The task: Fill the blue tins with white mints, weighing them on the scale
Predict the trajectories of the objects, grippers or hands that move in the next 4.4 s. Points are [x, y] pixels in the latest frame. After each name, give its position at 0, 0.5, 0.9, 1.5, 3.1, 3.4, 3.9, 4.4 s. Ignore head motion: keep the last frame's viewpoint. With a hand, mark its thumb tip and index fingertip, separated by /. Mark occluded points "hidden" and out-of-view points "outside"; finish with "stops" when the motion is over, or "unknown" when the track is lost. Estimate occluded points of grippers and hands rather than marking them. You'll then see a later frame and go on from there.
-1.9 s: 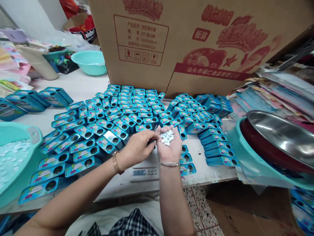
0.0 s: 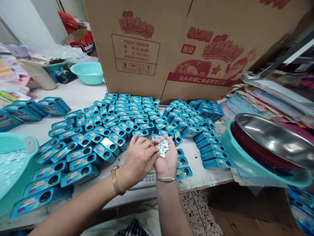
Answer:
blue mint tin: [146, 152] [146, 152] [145, 152] [122, 167] [98, 178] stops
blue mint tin: [59, 105] [59, 105] [59, 105] [59, 105] [55, 87] [139, 139] [146, 156] [141, 155]
blue mint tin: [51, 108] [51, 108] [51, 108] [51, 108] [48, 95] [130, 151] [138, 164] [114, 184]
handful of white mints: [163, 147] [165, 148] [175, 148] [173, 151] [179, 153] [193, 168] [197, 172] [174, 157]
left hand: [159, 154]/[161, 154] [161, 153]/[161, 155] [144, 149]/[145, 150] [117, 175]/[122, 160] [51, 100]/[46, 84] [132, 164]/[134, 139] [133, 171]/[147, 150] [107, 193]/[120, 175]
right hand: [169, 136]/[166, 139] [169, 137]/[168, 140] [179, 138]/[181, 139] [174, 141]/[177, 141] [180, 145]/[186, 144] [195, 156]/[200, 158] [202, 158]/[205, 161] [176, 144]/[177, 146]

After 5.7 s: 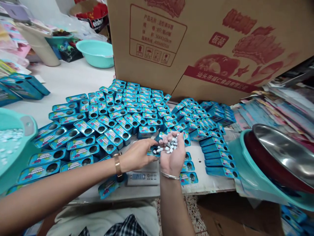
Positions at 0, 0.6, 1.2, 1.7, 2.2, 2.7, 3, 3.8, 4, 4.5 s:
handful of white mints: [170, 146] [195, 155] [188, 156] [180, 152] [171, 152] [169, 149] [170, 149] [174, 150] [187, 152] [188, 153]
left hand: [157, 158]/[161, 145] [144, 153]/[146, 133] [141, 151]/[144, 147] [150, 150]/[149, 151] [153, 147]/[160, 141] [164, 147]/[159, 148] [163, 150]/[162, 149] [157, 152]/[167, 149] [156, 145]/[161, 136] [148, 152]/[152, 147]
right hand: [182, 133]/[175, 135] [204, 144]/[204, 147] [195, 144]/[195, 148] [186, 138]/[185, 142] [175, 139]/[174, 141] [175, 136]/[172, 139] [177, 136]/[174, 138] [180, 137]/[178, 139] [193, 139]/[192, 141] [194, 143]/[195, 145]

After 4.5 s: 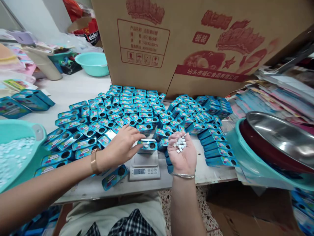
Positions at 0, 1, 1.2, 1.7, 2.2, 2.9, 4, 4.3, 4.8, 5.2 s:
blue mint tin: [147, 146] [147, 146] [147, 146] hidden hidden [151, 148] [72, 192] [82, 176] [79, 178] [79, 178]
blue mint tin: [115, 177] [115, 177] [115, 177] [115, 177] [115, 177] [115, 177] [115, 177] [115, 177] [117, 182] [146, 148]
handful of white mints: [181, 144] [185, 147] [182, 146] [169, 143] [172, 144] [181, 147] [173, 148] [174, 148] [182, 151] [179, 150]
left hand: [143, 145]/[146, 141] [146, 127]/[148, 124] [140, 137]/[142, 135] [165, 153]/[166, 154] [164, 144]/[164, 146] [153, 146]/[155, 148] [69, 199]/[77, 184] [80, 181]/[83, 166] [113, 185]/[118, 175] [145, 153]/[148, 145]
right hand: [185, 134]/[185, 135] [190, 137]/[191, 138] [188, 136]/[188, 137] [174, 133]/[172, 136] [178, 134]/[178, 136] [189, 136]/[188, 139] [179, 140]/[179, 139] [181, 141]/[180, 140] [188, 142]/[188, 142] [182, 138]/[183, 138]

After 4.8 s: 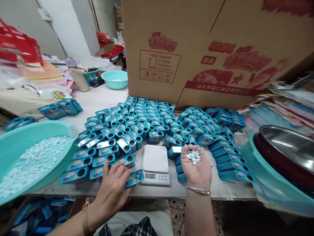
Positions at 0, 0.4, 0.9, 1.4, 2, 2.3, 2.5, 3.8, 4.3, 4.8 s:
blue mint tin: [133, 179] [159, 152] [160, 151] [160, 151] [160, 149] [161, 151] [159, 155] [115, 176] stops
blue mint tin: [26, 121] [26, 121] [26, 121] [26, 121] [26, 121] [26, 121] [26, 121] [26, 121] [41, 107] [62, 89]
blue mint tin: [16, 124] [16, 124] [16, 124] [16, 124] [16, 124] [16, 124] [16, 124] [16, 124] [27, 113] [46, 96]
handful of white mints: [193, 157] [190, 155] [182, 147] [192, 150] [184, 144] [193, 148] [194, 149] hidden hidden [187, 155]
left hand: [130, 181]/[135, 172] [158, 156]/[161, 148] [156, 158]/[158, 142] [145, 158]/[145, 142] [161, 158]/[160, 140] [161, 157]/[164, 144] [156, 160]/[162, 151] [38, 168]/outside unknown
right hand: [199, 149]/[199, 148] [193, 144]/[194, 145] [183, 137]/[185, 138] [198, 139]/[196, 142] [190, 132]/[186, 136] [199, 136]/[195, 139] [198, 139]/[197, 142] unknown

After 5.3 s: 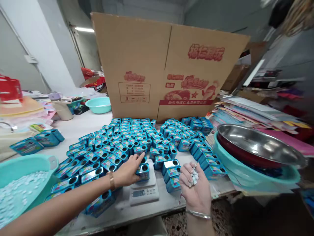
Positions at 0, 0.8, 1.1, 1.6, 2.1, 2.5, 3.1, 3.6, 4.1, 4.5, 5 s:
blue mint tin: [142, 170] [144, 170] [130, 181] [184, 214] [207, 183] [199, 182] stops
handful of white mints: [194, 177] [183, 169] [188, 169] [213, 179] [250, 200] [235, 190] [238, 197] [233, 192] [216, 185] [181, 167] [153, 150]
left hand: [140, 176]/[146, 153] [135, 174]/[147, 163] [125, 188]/[133, 172] [175, 222]/[186, 208] [205, 182]/[205, 176] [156, 160]/[154, 159] [159, 181]/[159, 171] [158, 175]/[159, 172] [137, 182]/[137, 171] [118, 177]/[116, 164] [147, 161]/[146, 150]
right hand: [194, 164]/[195, 167] [182, 158]/[184, 162] [187, 158]/[189, 161] [214, 166]/[217, 170] [250, 185]/[256, 189] [237, 178]/[240, 181] [238, 183]/[242, 187] [232, 179]/[235, 182] [215, 172]/[219, 175] [180, 155]/[181, 157] [157, 140]/[155, 144]

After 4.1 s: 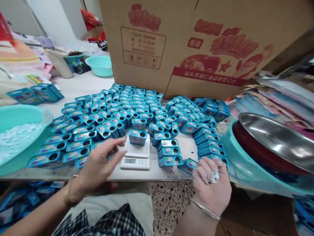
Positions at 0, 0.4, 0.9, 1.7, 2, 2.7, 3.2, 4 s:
handful of white mints: [214, 176] [178, 150] [150, 125] [169, 128] [172, 137] [170, 136] [167, 136] [157, 138]
left hand: [124, 154]/[126, 143] [105, 145]/[104, 132] [141, 135]/[142, 124] [128, 131]/[125, 116] [106, 136]/[103, 122] [123, 136]/[127, 127] [134, 131]/[137, 131] [128, 124]/[133, 124]
right hand: [219, 164]/[222, 168] [181, 136]/[181, 140] [157, 115]/[153, 118] [173, 122]/[169, 122] [175, 128]/[174, 129] [173, 129]/[171, 129] [170, 129]/[169, 130] [164, 130]/[162, 131]

